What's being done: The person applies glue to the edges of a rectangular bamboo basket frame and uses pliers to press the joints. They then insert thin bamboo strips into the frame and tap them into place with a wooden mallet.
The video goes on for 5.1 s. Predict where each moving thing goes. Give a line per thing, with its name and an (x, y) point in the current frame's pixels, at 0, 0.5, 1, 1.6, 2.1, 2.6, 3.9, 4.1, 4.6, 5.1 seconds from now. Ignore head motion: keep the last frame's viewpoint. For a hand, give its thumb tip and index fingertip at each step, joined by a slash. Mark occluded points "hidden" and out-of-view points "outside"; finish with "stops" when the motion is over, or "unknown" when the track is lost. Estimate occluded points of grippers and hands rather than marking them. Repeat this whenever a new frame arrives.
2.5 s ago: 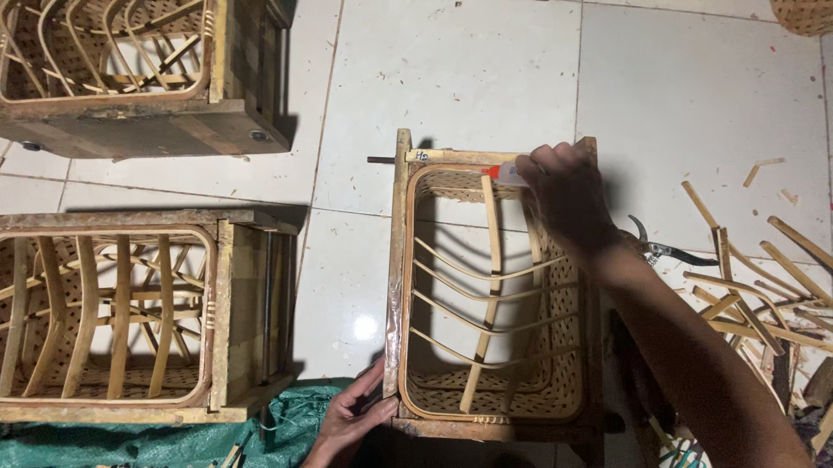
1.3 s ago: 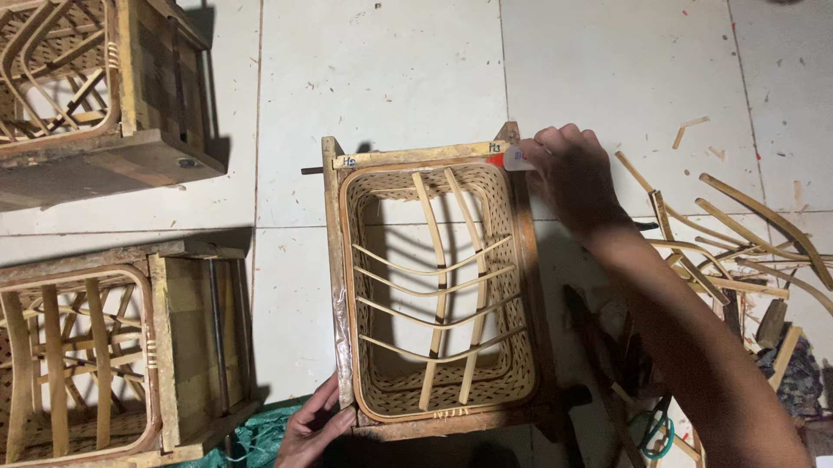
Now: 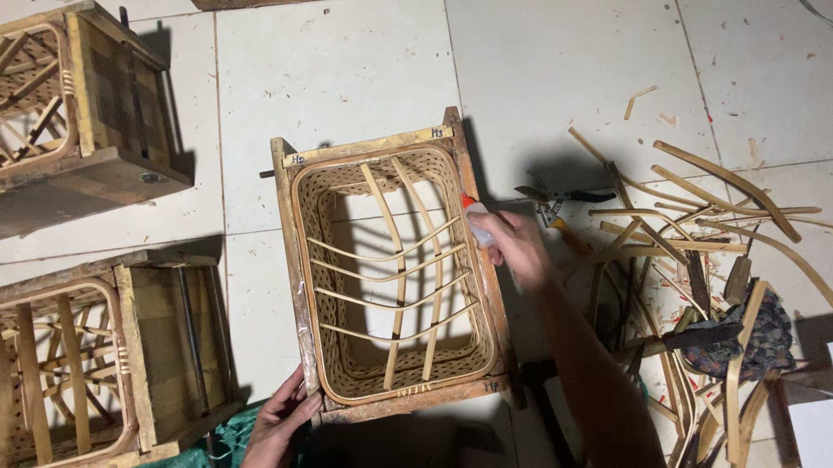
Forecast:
bamboo basket in wooden mold frame: (394, 273) (392, 265) (390, 264) (389, 265) (386, 267) (397, 269) (397, 252) (398, 251) (399, 253) (399, 259)
glue bottle with red cap: (478, 221) (486, 255) (495, 307) (511, 355) (506, 358) (580, 375) (301, 293) (303, 228) (282, 221) (283, 149)
left hand: (313, 400)/(305, 365) (314, 399)/(305, 362) (313, 397)/(305, 358) (312, 399)/(306, 358) (310, 399)/(303, 360) (288, 367)/(297, 344) (299, 368)/(295, 336) stops
right hand: (478, 219)/(473, 228) (488, 254)/(485, 271) (497, 310)/(498, 325) (512, 362)/(513, 375) (505, 361)/(507, 376) (565, 398)/(571, 387) (307, 281)/(295, 275) (319, 222)/(300, 218) (296, 209)/(274, 205) (299, 145)/(273, 135)

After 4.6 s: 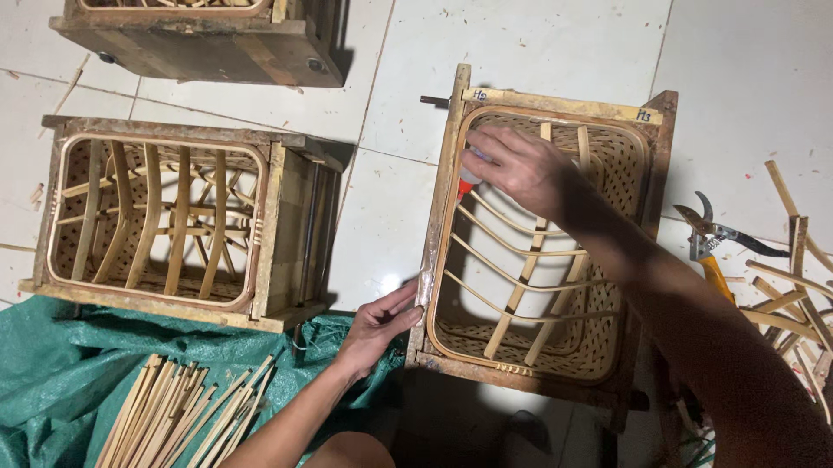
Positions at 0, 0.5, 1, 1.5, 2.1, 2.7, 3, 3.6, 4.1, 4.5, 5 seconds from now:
bamboo basket in wooden mold frame: (540, 244) (534, 249) (515, 252) (528, 250) (586, 235) (559, 277) (554, 292) (554, 292) (546, 279) (540, 262) (531, 246)
glue bottle with red cap: (470, 173) (505, 97) (684, 221) (658, 223) stops
long knife with wooden handle: (772, 443) (772, 443) (772, 443) (772, 443) (772, 443) (772, 443) (772, 443) (756, 433) outside outside (678, 438)
left hand: (416, 316)/(419, 284) (414, 313)/(415, 281) (411, 129)/(420, 146) (444, 90)/(473, 116) (385, 43)/(403, 37) (408, 336)/(395, 310) (416, 357)/(404, 338) (380, 395)/(374, 385) (512, 406)/(512, 353) (509, 394)/(506, 341) (527, 384)/(552, 352)
right hand: (484, 165)/(467, 153) (517, 97)/(502, 77) (664, 220)/(680, 216) (639, 248)/(642, 246) (723, 224)/(718, 219) (575, 409)/(593, 377) (544, 402)/(557, 383) (714, 465)/(721, 457) outside outside (646, 449)/(635, 424)

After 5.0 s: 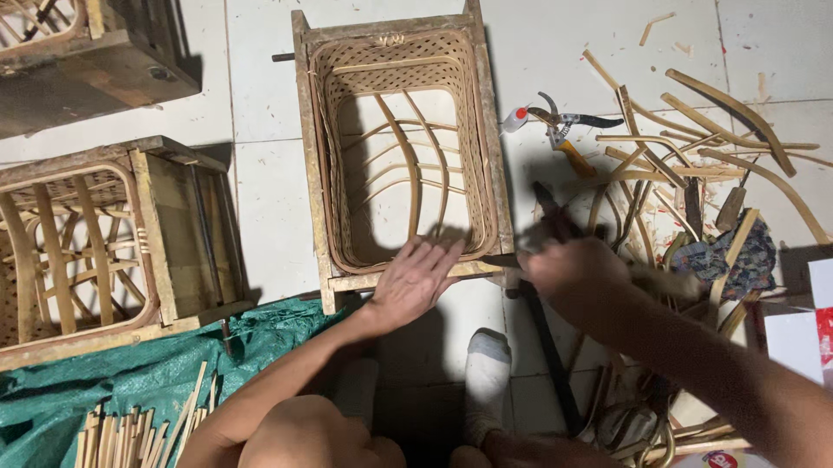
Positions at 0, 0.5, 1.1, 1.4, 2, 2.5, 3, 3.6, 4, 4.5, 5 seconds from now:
long knife with wooden handle: (579, 270) (575, 295) (567, 315) (579, 302) (444, 314) (444, 316) (477, 320) (499, 278) (507, 275) (515, 284) (513, 268)
left hand: (450, 277)/(456, 239) (451, 278)/(458, 241) (450, 276)/(460, 241) (446, 288)/(454, 237) (330, 254)/(316, 228) (349, 259)/(312, 225) (366, 269)/(327, 224) (410, 288)/(402, 250) (413, 288)/(408, 241) stops
right hand: (549, 280)/(536, 265) (541, 295)/(524, 258) (540, 307)/(525, 264) (553, 306)/(530, 265) (395, 325)/(388, 290) (390, 322)/(385, 289) (444, 330)/(431, 291) (472, 297)/(459, 272) (479, 290)/(470, 270) (500, 292)/(476, 261) (494, 277)/(477, 259)

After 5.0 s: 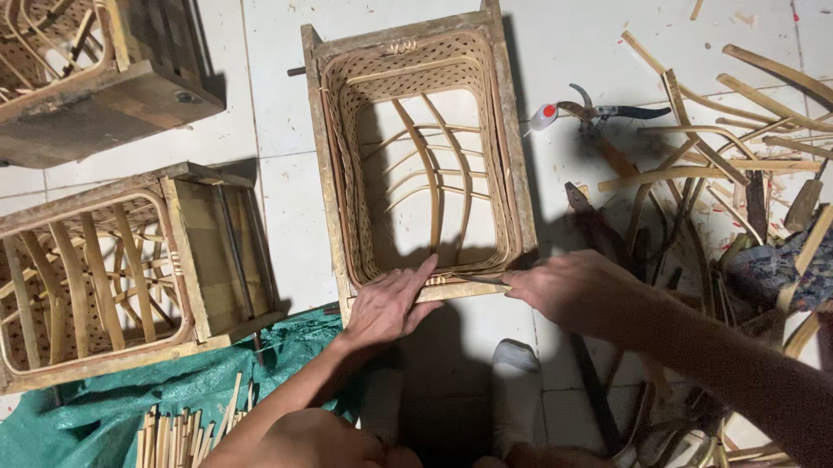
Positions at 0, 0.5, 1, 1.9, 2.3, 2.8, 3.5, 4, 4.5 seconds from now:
long knife with wooden handle: (547, 286) (548, 288) (613, 265) (575, 255) (594, 145) (485, 11) outside outside (291, 2)
left hand: (439, 304)/(431, 257) (441, 305)/(434, 260) (447, 300)/(444, 268) (444, 297)/(449, 268) (432, 242)/(402, 185) (353, 149)/(323, 129) (360, 150)/(325, 109) (364, 169)/(332, 112) (352, 161)/(312, 121)
right hand: (524, 300)/(506, 280) (523, 305)/(506, 280) (603, 250)/(594, 242) (552, 227)/(545, 219) (565, 143)/(562, 139) (424, 23)/(430, 9) (372, 28)/(368, 14) (325, 44)/(329, 38) (304, 11)/(320, 15)

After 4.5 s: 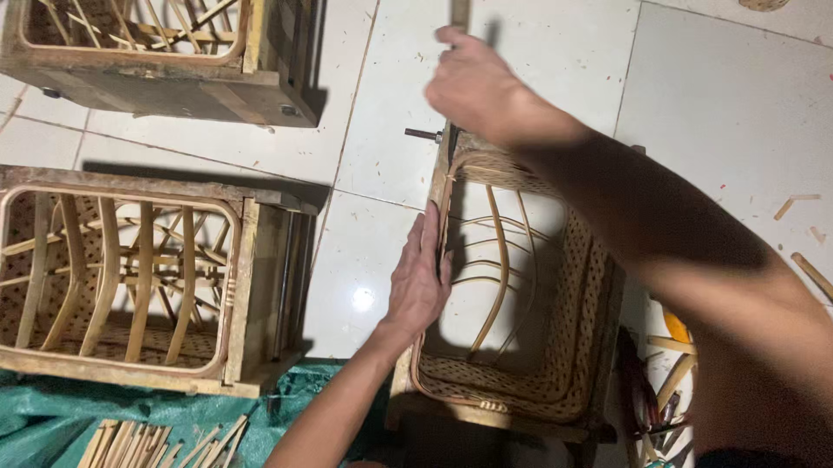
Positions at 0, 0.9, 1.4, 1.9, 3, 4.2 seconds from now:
bamboo basket in wooden mold frame: (514, 289) (514, 286) (517, 281) (509, 277) (509, 268) (511, 269)
long knife with wooden handle: (456, 78) (467, 192) (415, 161) (631, 166) (567, 84) (753, 139)
left hand: (451, 254)/(427, 201) (426, 340)/(414, 298) (427, 315)/(396, 277) (452, 237)/(401, 205) (437, 238)/(413, 204) (465, 230)/(411, 173)
right hand: (465, 91)/(478, 102) (450, 253)/(462, 239) (426, 190)/(454, 199) (564, 162)/(565, 153) (524, 119)/(526, 117) (678, 116)/(670, 144)

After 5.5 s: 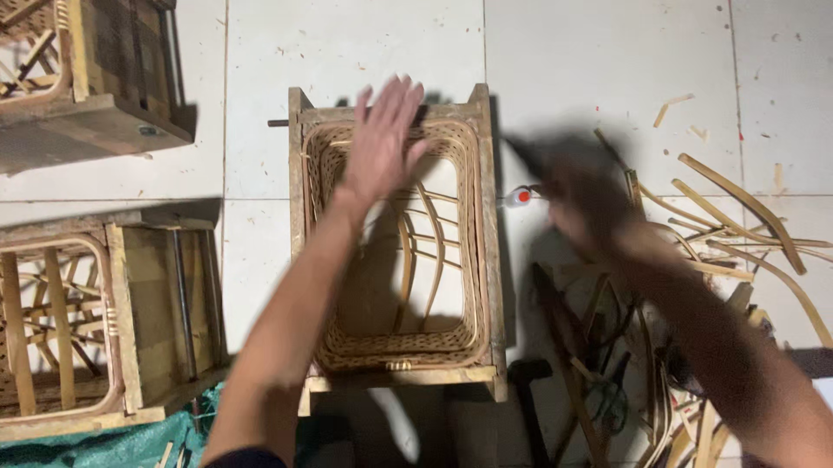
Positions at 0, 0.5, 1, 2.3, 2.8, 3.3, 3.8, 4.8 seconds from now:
bamboo basket in wooden mold frame: (398, 244) (398, 246) (400, 257) (403, 254) (398, 245) (407, 267) stops
long knife with wooden handle: (579, 208) (546, 299) (525, 259) (543, 299) (568, 361) (628, 353) (553, 313) hidden
left hand: (439, 142)/(417, 83) (488, 245)/(474, 219) (493, 260)/(479, 230) (489, 260)/(477, 227) (485, 256)/(471, 224) (283, 393)/(297, 387) (287, 433)/(298, 432) outside
right hand: (545, 186)/(546, 200) (506, 254)/(510, 260) (484, 228)/(510, 254) (516, 266)/(525, 285) (535, 318)/(537, 322) (619, 345)/(625, 325) (523, 278)/(513, 272) (506, 328)/(510, 323)

